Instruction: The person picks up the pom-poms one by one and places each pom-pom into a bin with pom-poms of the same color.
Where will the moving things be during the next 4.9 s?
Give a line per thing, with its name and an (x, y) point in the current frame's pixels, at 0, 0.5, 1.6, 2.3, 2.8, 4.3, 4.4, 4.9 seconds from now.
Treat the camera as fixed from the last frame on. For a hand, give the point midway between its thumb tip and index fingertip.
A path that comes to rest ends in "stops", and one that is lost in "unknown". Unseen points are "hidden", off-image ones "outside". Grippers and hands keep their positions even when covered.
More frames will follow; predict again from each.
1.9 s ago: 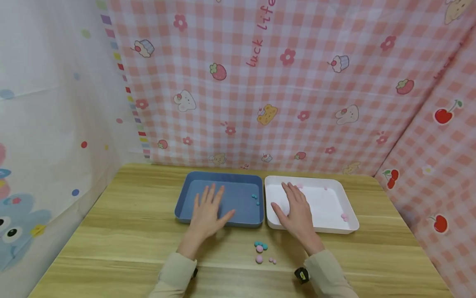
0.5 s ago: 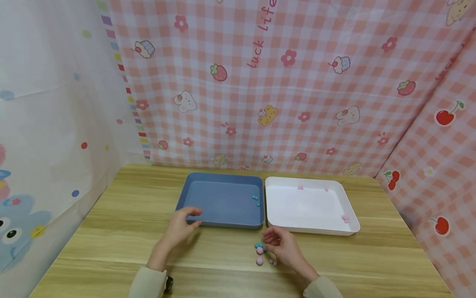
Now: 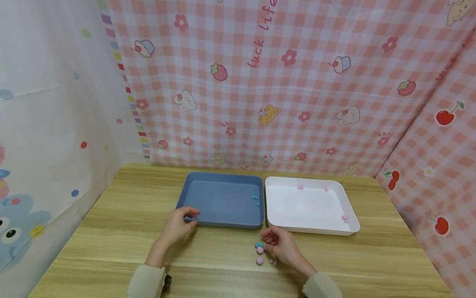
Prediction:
large teal pom-pom: (265, 248) (265, 246) (268, 244) (263, 225) (254, 211) (234, 212) stops
right hand: (260, 238) (260, 239) (265, 238) (260, 221) (251, 207) (237, 191) (238, 191) (247, 201)

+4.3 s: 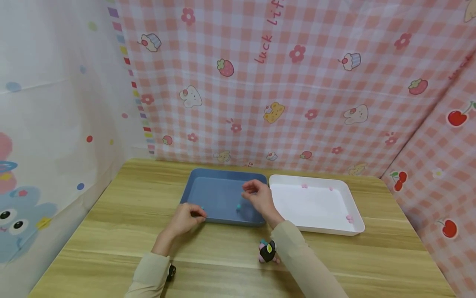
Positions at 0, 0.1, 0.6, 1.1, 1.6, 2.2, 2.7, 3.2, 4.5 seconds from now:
right hand: (241, 188) (242, 188) (251, 199) (258, 222) (262, 233) (263, 237) (264, 237) (266, 236) (267, 214)

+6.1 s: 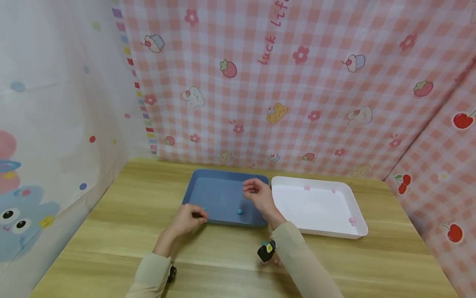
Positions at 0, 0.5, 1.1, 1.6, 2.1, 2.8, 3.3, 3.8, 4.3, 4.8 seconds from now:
right hand: (242, 186) (238, 183) (235, 179) (239, 178) (248, 186) (257, 210) (261, 223) (263, 231) (264, 234) (265, 238)

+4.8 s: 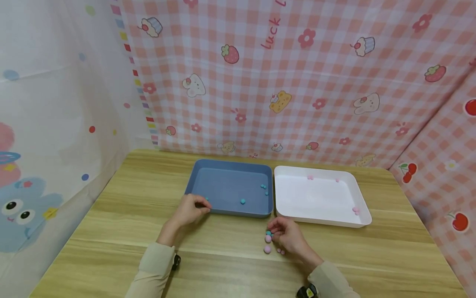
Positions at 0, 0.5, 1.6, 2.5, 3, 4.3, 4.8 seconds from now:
small teal pom-pom: (269, 233) (268, 233) hidden hidden hidden (257, 184) (257, 184)
right hand: (267, 229) (268, 230) (262, 217) (249, 186) (244, 178) (250, 178) (259, 195)

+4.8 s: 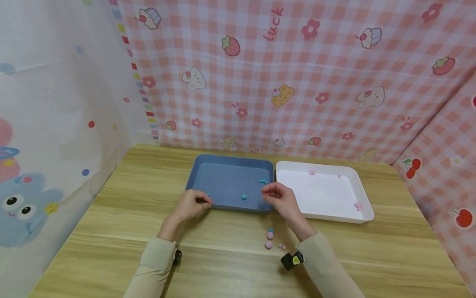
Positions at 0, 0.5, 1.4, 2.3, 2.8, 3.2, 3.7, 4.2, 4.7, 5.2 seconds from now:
medium teal pom-pom: (271, 230) (271, 230) (270, 229) hidden hidden hidden hidden hidden (248, 169) (248, 169)
right hand: (260, 191) (264, 210) (266, 222) (265, 221) (258, 196) (251, 184) (246, 178) (242, 174) (243, 172) (251, 182)

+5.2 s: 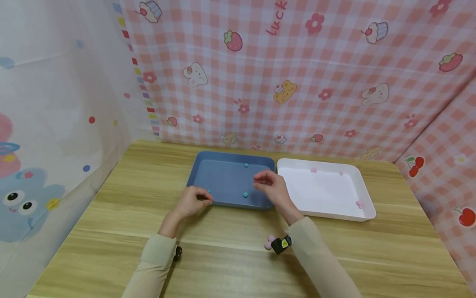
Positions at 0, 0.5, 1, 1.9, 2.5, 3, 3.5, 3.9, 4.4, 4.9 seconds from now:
large pink pom-pom: (268, 246) (268, 246) (268, 246) (268, 246) (268, 246) (270, 242) (267, 239) (271, 233) (284, 218) (303, 200)
left hand: (212, 199) (212, 199) (213, 199) (244, 206) (269, 232) (267, 237) (263, 235) (269, 230) (282, 215) (299, 198)
right hand: (253, 180) (269, 186) (302, 190) (326, 203) (326, 207) stops

